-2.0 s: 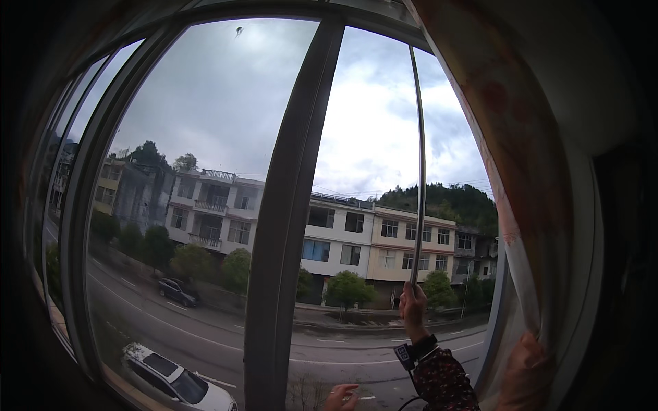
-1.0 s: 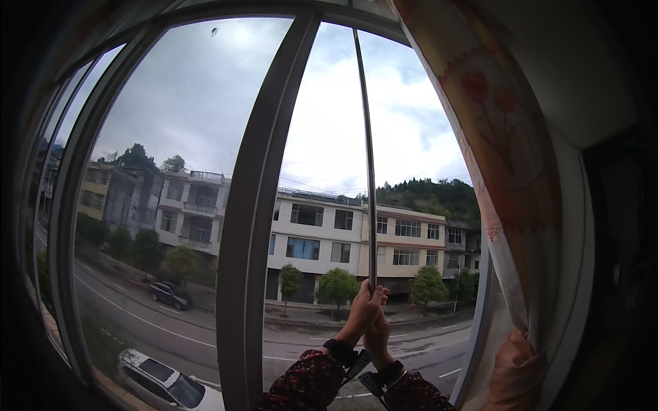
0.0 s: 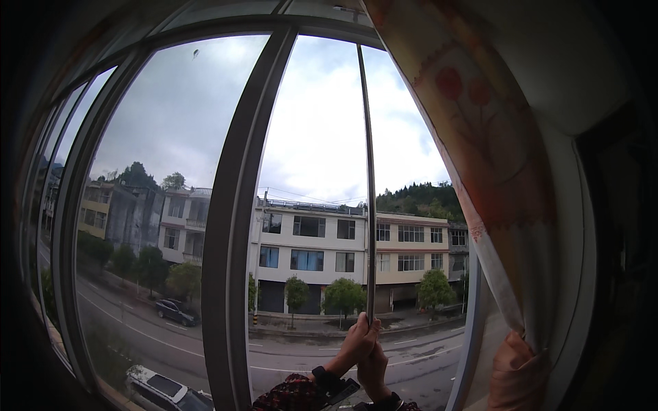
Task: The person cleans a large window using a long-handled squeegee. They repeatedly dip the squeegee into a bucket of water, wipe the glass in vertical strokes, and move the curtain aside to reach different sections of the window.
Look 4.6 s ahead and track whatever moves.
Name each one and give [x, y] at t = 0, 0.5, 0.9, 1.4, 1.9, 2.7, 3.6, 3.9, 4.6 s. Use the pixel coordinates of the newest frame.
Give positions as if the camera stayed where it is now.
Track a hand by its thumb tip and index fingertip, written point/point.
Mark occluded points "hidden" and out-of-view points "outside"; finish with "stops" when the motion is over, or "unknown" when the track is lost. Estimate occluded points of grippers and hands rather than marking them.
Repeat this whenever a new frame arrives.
long-handled window squeegee: [371, 185] [372, 185] [368, 177] [354, 138] [329, 105] [324, 113] [321, 96] [313, 126] [330, 206]
left hand: [376, 325]/[371, 328] [374, 327]/[370, 329] [372, 318]/[367, 322] [365, 249]/[363, 255] [327, 168]/[325, 177] [325, 200]/[323, 206] [326, 174]/[324, 173] [322, 240]/[321, 237] [349, 286]/[345, 287]
right hand: [358, 352]/[364, 347] [355, 354]/[362, 347] [355, 348]/[365, 333] [351, 278]/[350, 271] [307, 194]/[314, 187] [310, 230]/[318, 217] [313, 190]/[312, 199] [309, 256]/[311, 253] [331, 410]/[333, 406]

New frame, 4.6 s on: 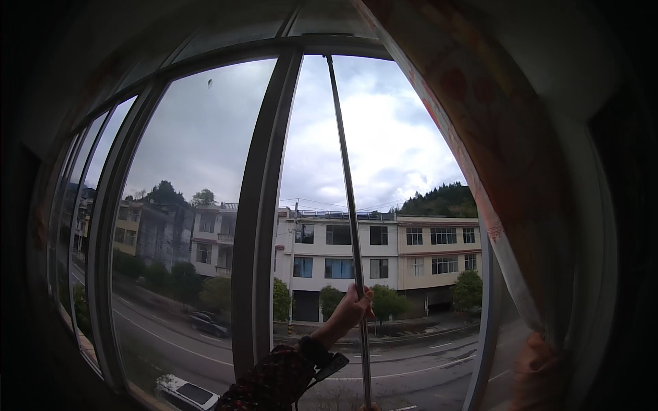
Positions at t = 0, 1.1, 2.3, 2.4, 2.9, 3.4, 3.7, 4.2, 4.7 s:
long-handled window squeegee: [353, 216] [426, 230] [470, 232] [468, 223] [415, 147] [464, 229] [454, 275] [437, 344] outside
left hand: [372, 291]/[368, 292] [430, 373]/[427, 370] outside outside outside outside [405, 404]/[416, 388] [449, 409]/[449, 397] unknown
right hand: outside/[358, 408] [408, 404]/[406, 409] [445, 400]/[441, 410] [454, 378]/[448, 389] [440, 196]/[440, 208] outside outside unknown

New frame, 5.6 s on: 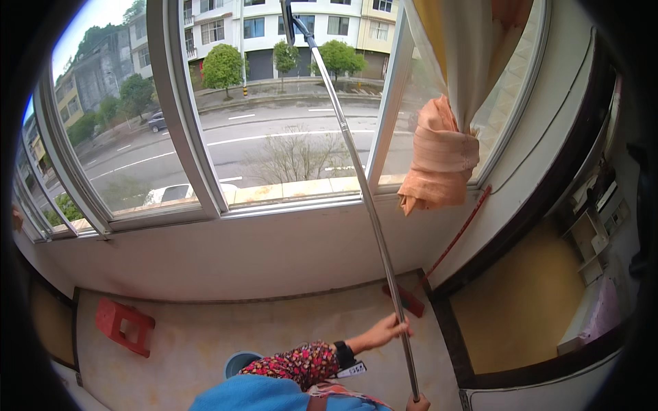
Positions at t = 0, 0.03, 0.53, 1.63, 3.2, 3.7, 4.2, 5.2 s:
long-handled window squeegee: [366, 190] [365, 191] [359, 216] [419, 207] hidden hidden hidden hidden
knotted orange floral curtain: [461, 67] [461, 67] [461, 67] [461, 67] [461, 67] hidden outside [498, 13]
left hand: [408, 324]/[407, 325] [405, 316]/[404, 319] [390, 306]/[389, 311] [416, 394]/[422, 390] unknown
right hand: [410, 392]/[412, 396] [408, 392]/[409, 397] [404, 395]/[407, 404] [411, 410]/outside unknown

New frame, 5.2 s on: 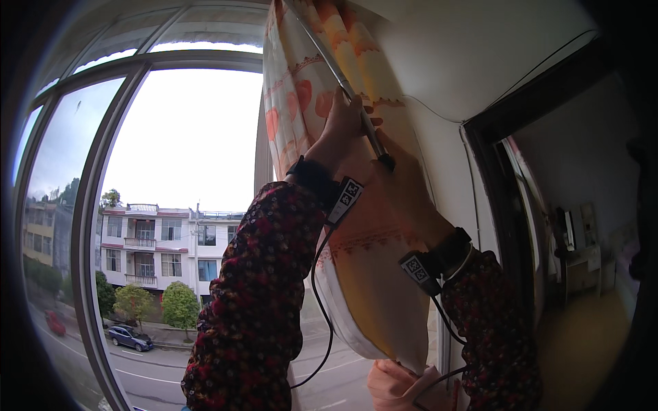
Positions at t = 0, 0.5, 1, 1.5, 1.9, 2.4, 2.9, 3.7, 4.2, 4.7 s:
long-handled window squeegee: [335, 70] [329, 85] [365, 87] [403, 86] [394, 87] [428, 141] [480, 156] [491, 151] [445, 107] [436, 96]
knotted orange floral curtain: [365, 216] [353, 222] [362, 217] [361, 143] [404, 203] [384, 188] [363, 197] [337, 215] [354, 209] [345, 208]
left hand: [358, 98]/[358, 94] [348, 111]/[345, 99] [378, 110]/[377, 99] [421, 113]/[420, 105] [417, 119]/[415, 114] [426, 233]/[433, 212] [449, 274]/[461, 255] [409, 258]/[402, 248] [415, 246]/[401, 247] [416, 251]/[399, 254]
right hand: [375, 159]/[380, 127] [361, 164]/[363, 135] [399, 158]/[398, 130] [440, 155]/[439, 131] [430, 164]/[431, 141] [489, 315]/[492, 289] [533, 380]/[542, 355] [533, 261]/[531, 244] [485, 175]/[485, 162] [469, 155]/[469, 143]

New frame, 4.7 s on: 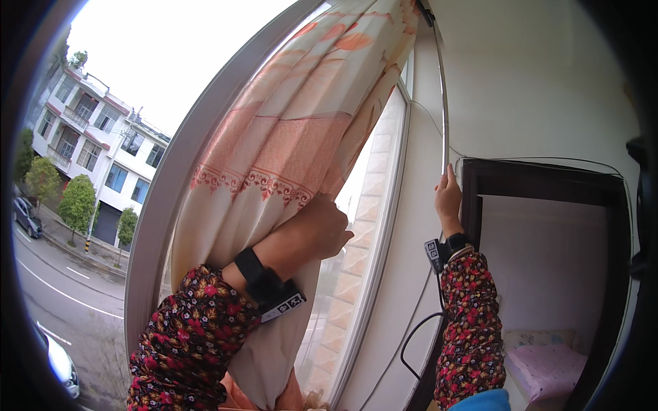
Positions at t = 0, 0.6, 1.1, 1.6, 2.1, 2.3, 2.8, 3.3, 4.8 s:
long-handled window squeegee: [445, 103] [437, 90] [440, 108] [441, 110] [440, 102] [440, 93] [443, 124] [460, 156] [414, 378]
knotted orange floral curtain: [280, 159] [288, 168] [291, 174] [291, 192] [285, 181] [288, 179] [284, 182] [267, 173] [252, 365]
left hand: [352, 236]/[326, 230] [336, 243]/[311, 238] [339, 244]/[316, 238] [349, 253]/[325, 246] [345, 249]/[323, 241] [345, 248]/[323, 241] [344, 247]/[320, 240] [360, 253]/[338, 246] outside
right hand: [443, 174]/[448, 165] [431, 144]/[438, 136] [441, 164]/[441, 156] [443, 161]/[438, 156] [436, 153]/[438, 146] [442, 133]/[439, 132] [442, 190]/[444, 181] [457, 290]/[468, 270] unknown

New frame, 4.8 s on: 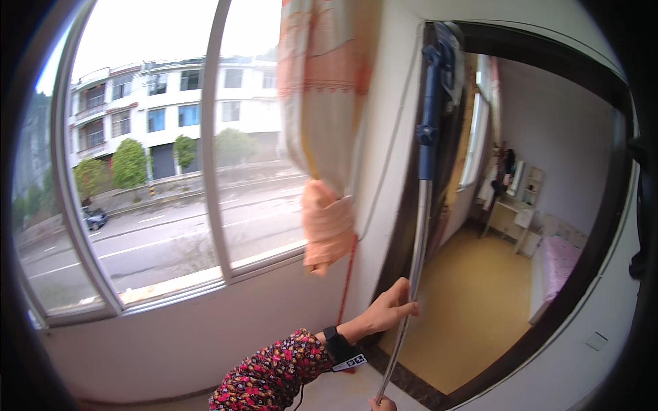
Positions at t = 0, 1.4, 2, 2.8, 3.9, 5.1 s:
long-handled window squeegee: [423, 211] outside outside [176, 388] [152, 360] [165, 373]
left hand: [418, 303]/[413, 297] outside outside outside [166, 397]/[177, 409] [165, 393]/[177, 406]
right hand: [372, 400]/[374, 398] [167, 387]/[166, 382] [154, 372]/[155, 370] [153, 310]/[153, 305] [131, 289]/[131, 285] [157, 279]/[159, 280]

